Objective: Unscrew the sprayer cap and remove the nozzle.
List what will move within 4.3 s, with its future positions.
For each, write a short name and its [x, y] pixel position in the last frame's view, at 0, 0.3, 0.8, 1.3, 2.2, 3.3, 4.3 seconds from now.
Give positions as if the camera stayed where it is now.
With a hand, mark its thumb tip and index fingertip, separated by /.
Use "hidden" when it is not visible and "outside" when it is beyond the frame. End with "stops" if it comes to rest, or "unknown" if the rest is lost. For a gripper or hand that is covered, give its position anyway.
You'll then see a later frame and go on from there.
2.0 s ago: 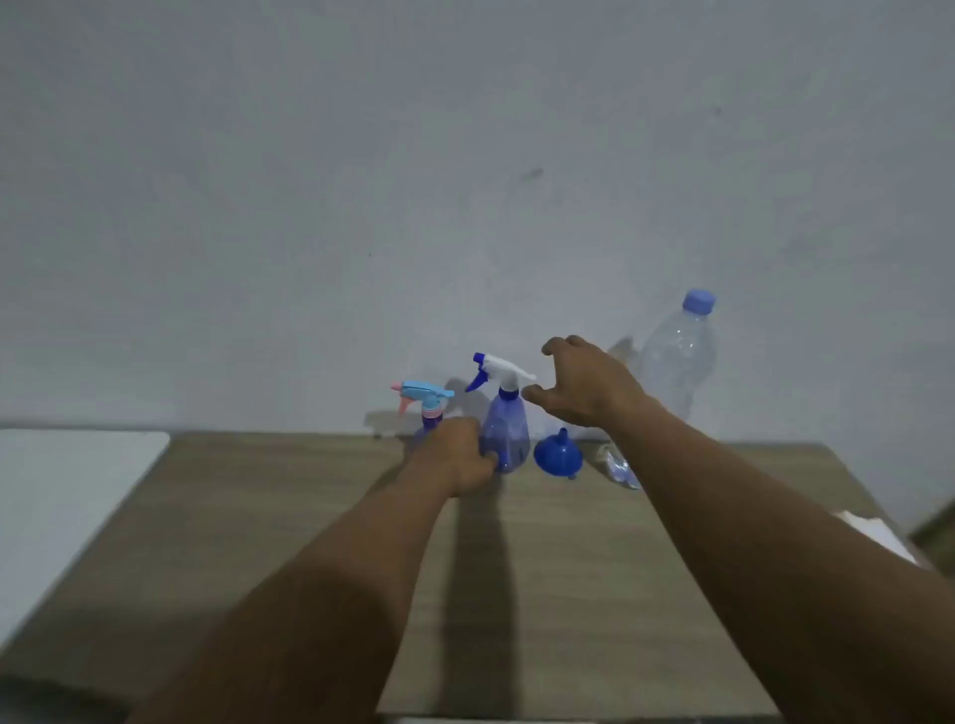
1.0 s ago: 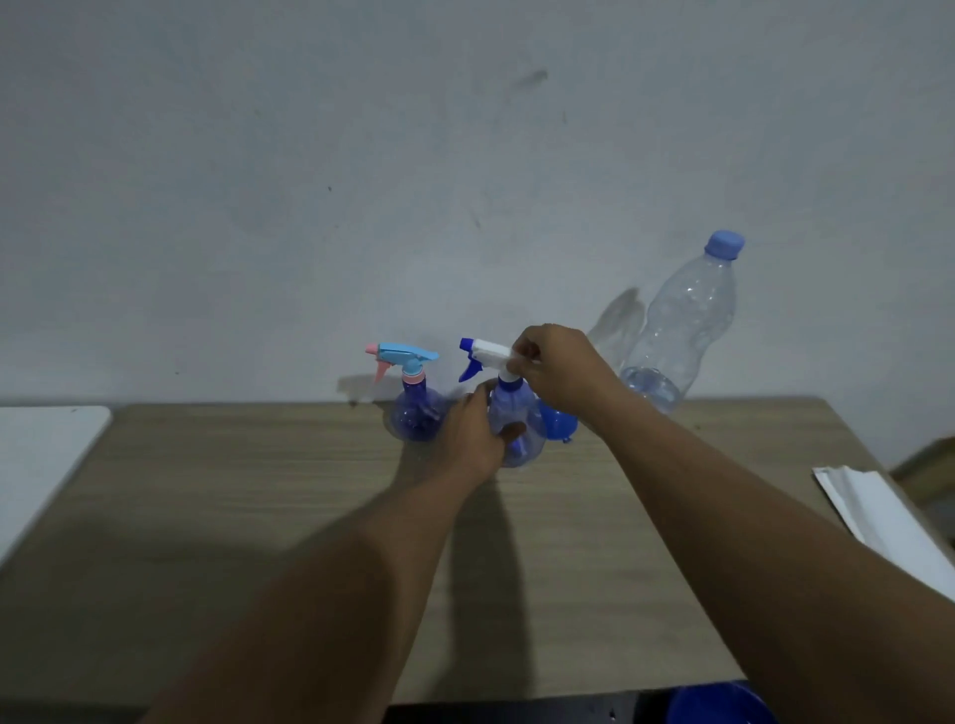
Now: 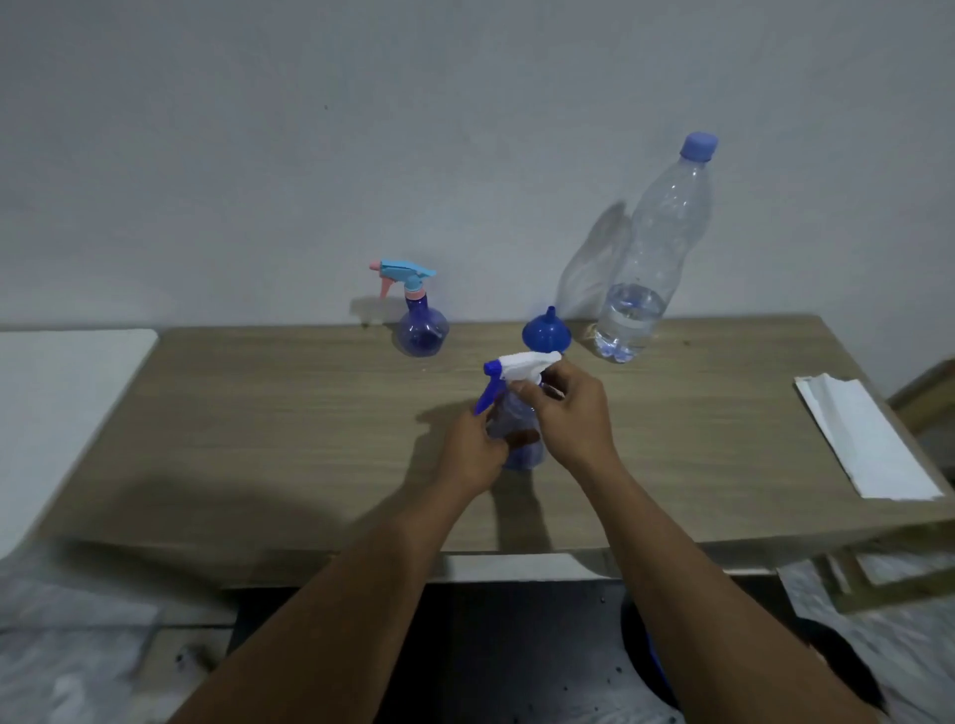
white and blue trigger nozzle with tube: [518, 369] [528, 375] [531, 377] [531, 374] [530, 371] [525, 367] [594, 290]
left hand: [518, 438]/[516, 408] [512, 436]/[518, 403] [523, 432]/[516, 397] [523, 429]/[516, 387] [519, 432]/[514, 388] [521, 426]/[521, 395] [527, 438]/[522, 398]
right hand: [519, 388]/[521, 379] [523, 392]/[528, 376] [522, 394]/[525, 370] [524, 394]/[527, 368] [526, 391]/[525, 366] [507, 398]/[532, 330] [579, 311]/[610, 264]

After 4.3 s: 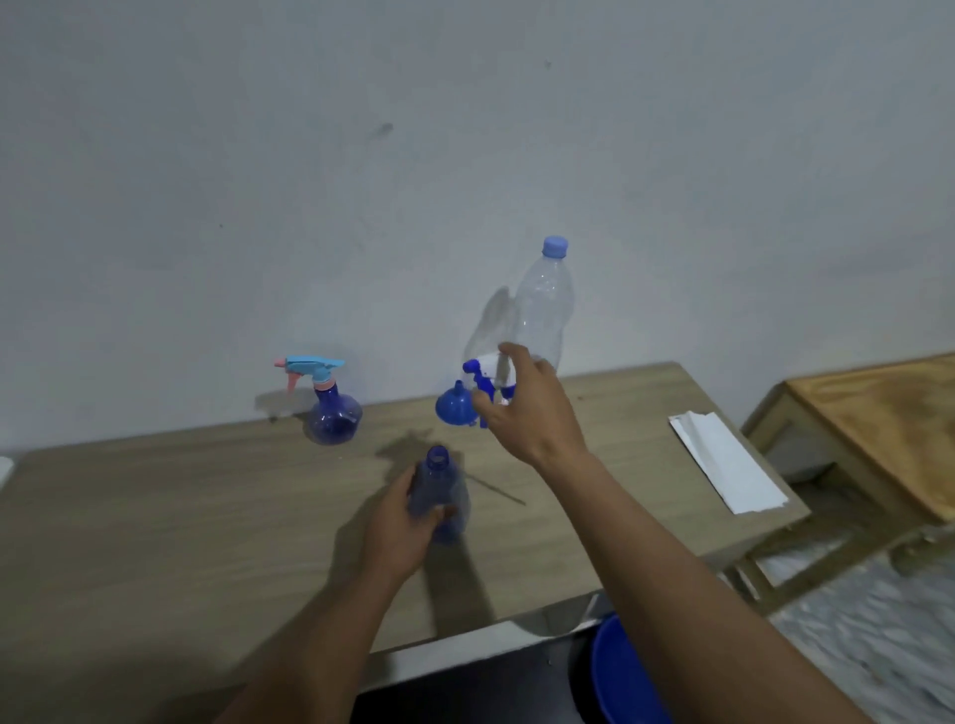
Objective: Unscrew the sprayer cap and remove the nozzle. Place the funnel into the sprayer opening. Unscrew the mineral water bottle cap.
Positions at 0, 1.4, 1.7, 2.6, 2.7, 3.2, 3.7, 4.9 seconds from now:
white and blue trigger nozzle with tube: [488, 370] [496, 499] stops
blue plastic funnel: [457, 403] [455, 400] [448, 401] [439, 411] [437, 413] [424, 431] stops
left hand: [447, 513]/[439, 475] [448, 498]/[419, 456] [449, 497]/[421, 455] [450, 501]/[418, 462] [448, 503]/[420, 463] [434, 509]/[423, 475] [435, 505]/[413, 467] [560, 335]/[510, 319]
right hand: [476, 392]/[497, 348] [446, 415]/[466, 394] [444, 418]/[460, 392] [429, 439]/[452, 368] [427, 446]/[451, 372] [414, 468]/[439, 395] [419, 469]/[444, 396] [539, 290]/[559, 229]

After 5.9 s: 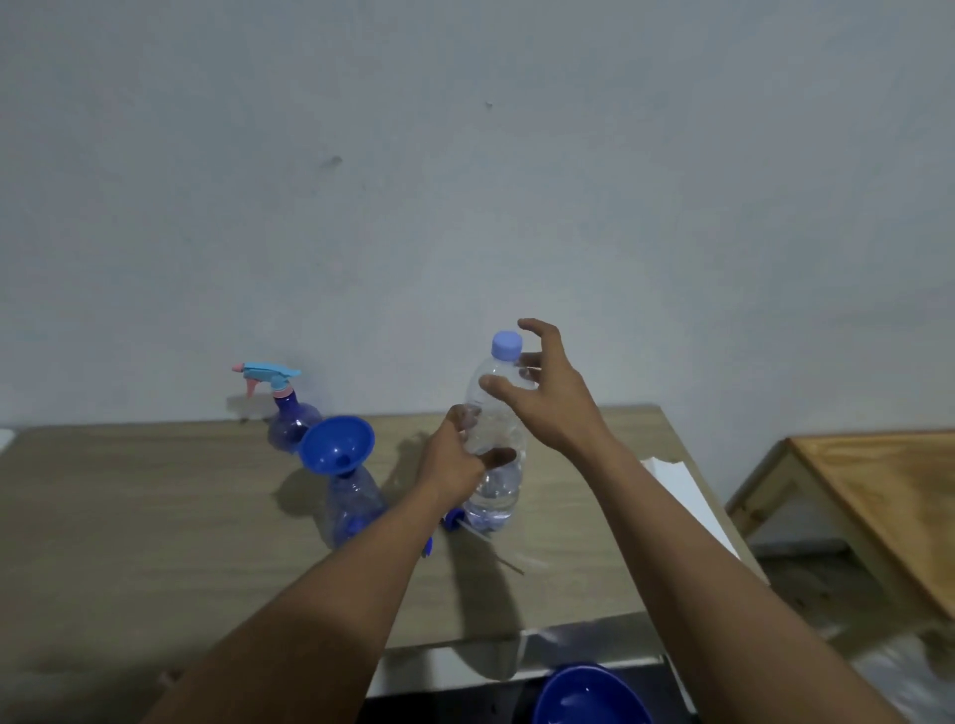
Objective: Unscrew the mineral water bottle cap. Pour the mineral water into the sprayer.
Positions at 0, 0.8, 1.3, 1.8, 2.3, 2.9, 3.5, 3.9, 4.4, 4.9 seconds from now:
large clear mineral water bottle: [497, 437] [494, 439] [495, 434] [495, 431] [496, 429] [498, 426] [500, 425] [501, 436] [480, 431] [451, 401]
light blue bottle cap: [507, 345] [505, 343] [504, 338] [505, 334] [506, 334] [561, 432] [538, 538] stops
left hand: [514, 454]/[484, 420] [513, 456]/[485, 423] [513, 454]/[484, 421] [516, 449]/[482, 417] [512, 448]/[482, 415] [510, 451]/[481, 413] [512, 452]/[479, 412] [443, 469]/[432, 458] [376, 452]/[274, 430] [385, 449]/[319, 422]
right hand: [485, 378]/[515, 324] [490, 343]/[504, 341] [494, 343]/[496, 341] [497, 336]/[497, 335] [489, 337]/[500, 331] [555, 433]/[557, 429] [540, 544]/[539, 510] [485, 428]/[542, 355] [458, 402]/[490, 339] [413, 390]/[383, 322]

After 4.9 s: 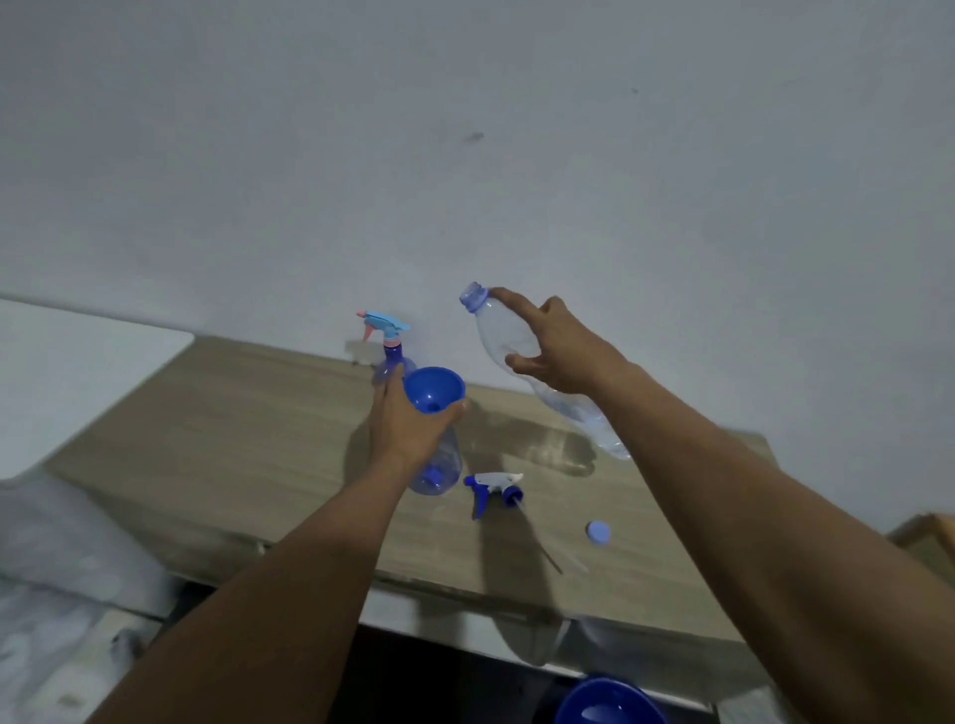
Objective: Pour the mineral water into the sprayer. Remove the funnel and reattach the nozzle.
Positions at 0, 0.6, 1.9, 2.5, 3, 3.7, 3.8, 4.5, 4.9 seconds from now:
large clear mineral water bottle: [540, 370] [550, 383] [590, 368] [578, 375] [533, 379] [517, 365] [517, 366] [487, 350] [487, 350]
left hand: [471, 402]/[420, 368] [460, 404]/[426, 385] [455, 405]/[428, 381] [456, 405]/[430, 384] [458, 402]/[427, 382] [458, 403]/[432, 380] [458, 403]/[433, 380] [444, 441]/[424, 416] [439, 445]/[426, 423]
right hand: [507, 353]/[493, 286] [509, 379]/[466, 331] [520, 384]/[468, 345] [512, 384]/[463, 341] [502, 355]/[497, 292] [504, 348]/[538, 287] [503, 348]/[550, 281] [404, 408]/[426, 360] [404, 405]/[420, 349]

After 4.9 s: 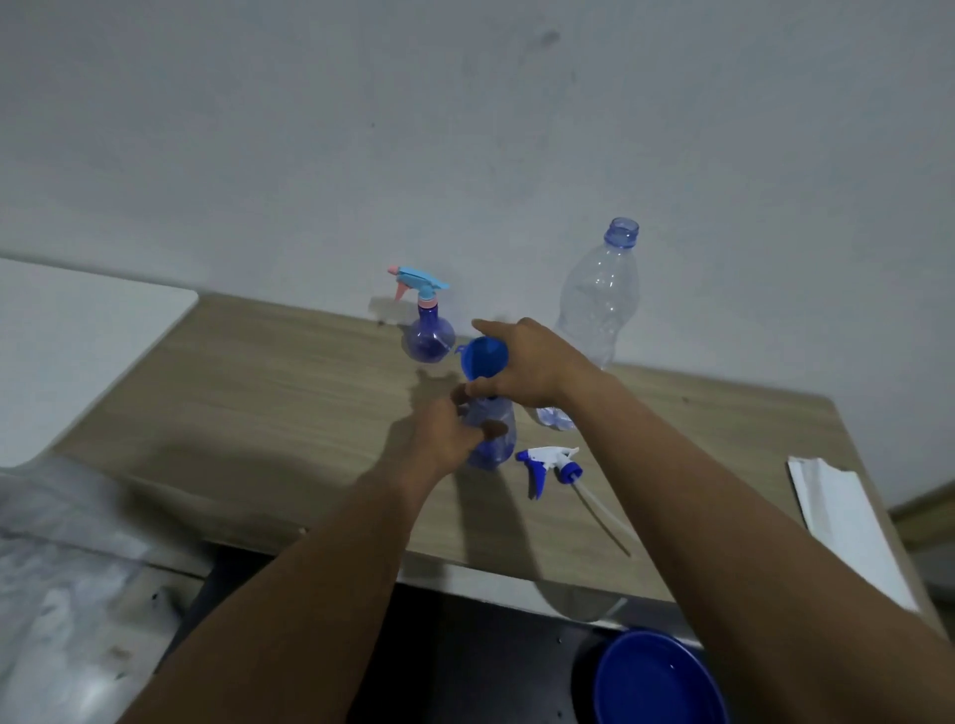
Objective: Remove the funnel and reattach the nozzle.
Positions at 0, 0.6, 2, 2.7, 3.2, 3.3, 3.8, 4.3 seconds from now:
white and blue trigger nozzle with tube: [548, 460] [548, 460] [548, 458] [550, 301] [518, 215] [511, 225] [483, 356] [477, 366]
blue plastic funnel: [483, 358] [554, 393] [500, 513] stops
right hand: [467, 388]/[477, 319] [531, 414]/[559, 356] [560, 466]/[557, 433] [553, 329]/[572, 279] [511, 246]/[551, 202] [507, 256]/[543, 214] [477, 375]/[488, 357] [485, 384]/[481, 371]

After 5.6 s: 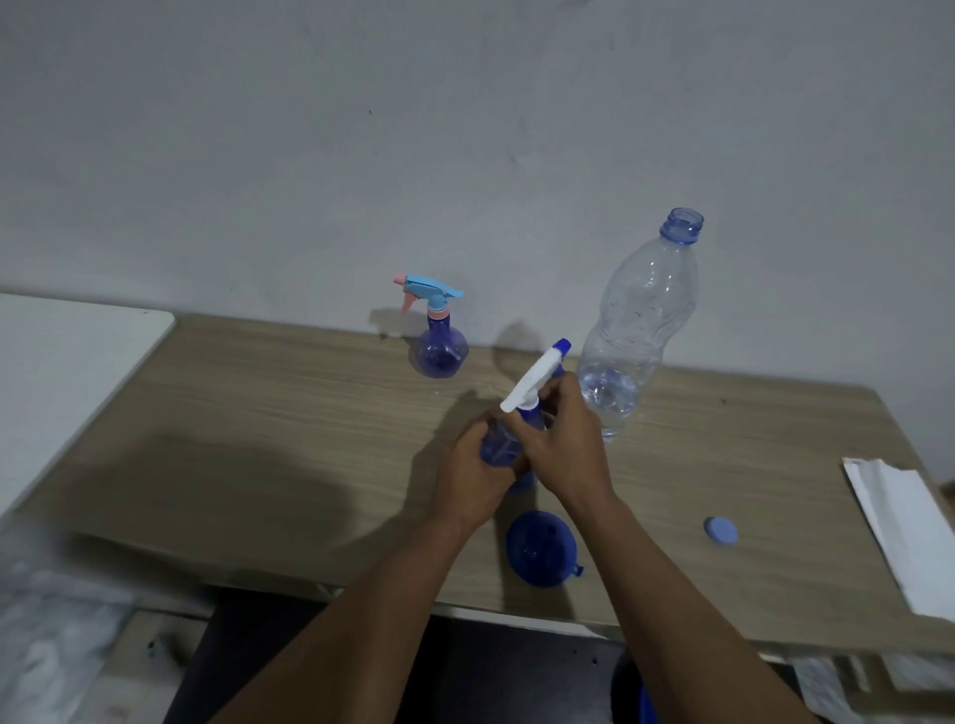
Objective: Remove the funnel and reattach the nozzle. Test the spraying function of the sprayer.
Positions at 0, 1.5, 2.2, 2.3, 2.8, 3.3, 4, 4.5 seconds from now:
translucent blue conical spray bottle body: [506, 449] [504, 443] [476, 472] [481, 503] [537, 690] [552, 701] [344, 418] [328, 331]
white and blue trigger nozzle with tube: [534, 379] [532, 374] [490, 344] [466, 358] [418, 525] [437, 518] [314, 310] [317, 263]
left hand: [529, 456]/[518, 430] [518, 460]/[517, 426] [419, 455]/[381, 421] [373, 471]/[329, 437] [269, 570]/[219, 526] [278, 612]/[240, 560] [343, 438]/[341, 392] [330, 341]/[322, 307]
right hand: [502, 409]/[536, 399] [515, 406]/[515, 399] [457, 368]/[465, 340] [443, 394]/[439, 369] [383, 561]/[413, 569] [402, 529]/[432, 538] [326, 328]/[321, 328] [334, 275]/[327, 268]

